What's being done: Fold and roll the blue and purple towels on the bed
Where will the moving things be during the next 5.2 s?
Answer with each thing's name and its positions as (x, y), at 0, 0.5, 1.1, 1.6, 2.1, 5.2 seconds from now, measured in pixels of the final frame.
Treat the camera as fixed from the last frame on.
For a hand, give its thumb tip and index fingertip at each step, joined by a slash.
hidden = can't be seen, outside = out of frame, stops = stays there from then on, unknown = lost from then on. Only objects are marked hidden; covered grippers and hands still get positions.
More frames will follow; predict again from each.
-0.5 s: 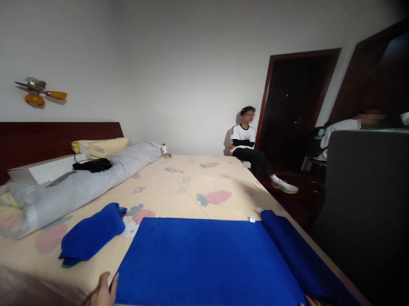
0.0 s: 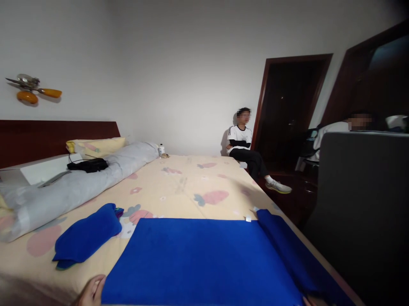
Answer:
blue towel with white tag: (197, 258) (196, 260) (197, 258) (197, 258) (197, 258) (196, 247)

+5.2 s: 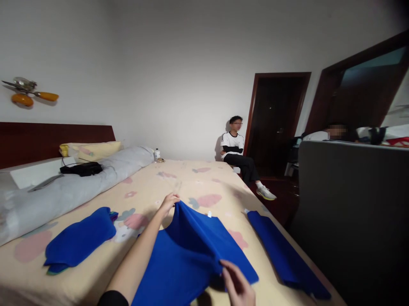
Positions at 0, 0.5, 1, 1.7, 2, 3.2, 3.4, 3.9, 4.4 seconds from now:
blue towel with white tag: (190, 248) (191, 225) (191, 222) (192, 217) (192, 217) (192, 223) (193, 247) (192, 251) (192, 251)
left hand: (182, 197)/(182, 197) (158, 184)/(158, 182) (157, 185)/(156, 183) (157, 185)/(154, 187) (156, 183)/(153, 188) (157, 239)/(157, 240) (151, 281)/(155, 279) (162, 288)/(170, 270) (172, 284)/(171, 262)

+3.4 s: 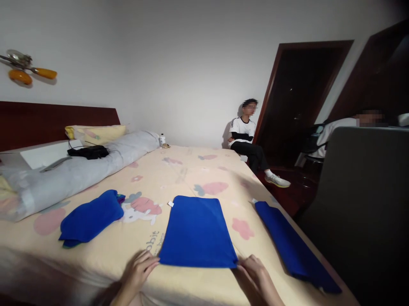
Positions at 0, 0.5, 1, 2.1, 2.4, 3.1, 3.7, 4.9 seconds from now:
left hand: (157, 260)/(162, 259) (167, 268)/(175, 252) (178, 263)/(176, 244) (180, 233)/(184, 221) (190, 213)/(190, 205) (193, 210)/(192, 203) (190, 214)/(190, 203) (152, 274)/(170, 262)
right hand: (238, 266)/(236, 269) (227, 270)/(222, 260) (214, 267)/(219, 247) (202, 229)/(202, 219) (196, 215)/(197, 207) (198, 210)/(199, 203) (210, 214)/(212, 205) unknown

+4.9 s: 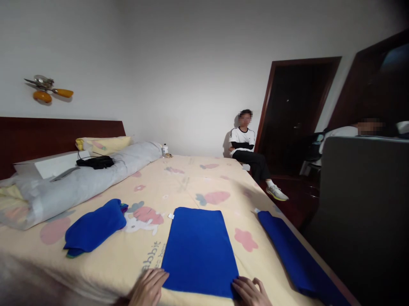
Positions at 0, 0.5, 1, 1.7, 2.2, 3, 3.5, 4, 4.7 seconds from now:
left hand: (152, 287)/(171, 274) (153, 284)/(167, 279) (160, 277)/(161, 275) (170, 274)/(183, 258) (166, 285)/(173, 264) (159, 284)/(170, 277) (163, 253)/(169, 245) (186, 276)/(192, 254) (158, 269)/(169, 261)

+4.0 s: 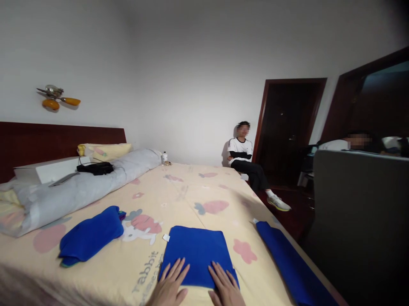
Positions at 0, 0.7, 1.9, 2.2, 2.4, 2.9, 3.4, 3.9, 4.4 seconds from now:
blue towel with white tag: (198, 256) (197, 262) (197, 261) (195, 257) (195, 253) (195, 250) (195, 250) (195, 248) (213, 249)
left hand: (183, 289)/(191, 265) (155, 281)/(166, 273) (160, 283)/(173, 261) (161, 266)/(168, 255) (163, 251)/(168, 241) (189, 263)/(194, 243) (180, 260)/(182, 240) (169, 257)/(176, 241) unknown
right hand: (211, 290)/(207, 267) (237, 286)/(228, 278) (234, 285)/(228, 265) (231, 267)/(227, 265) (227, 251)/(225, 251) (199, 264)/(193, 245) (212, 257)/(211, 239) (219, 252)/(215, 247) (209, 222)/(211, 212)

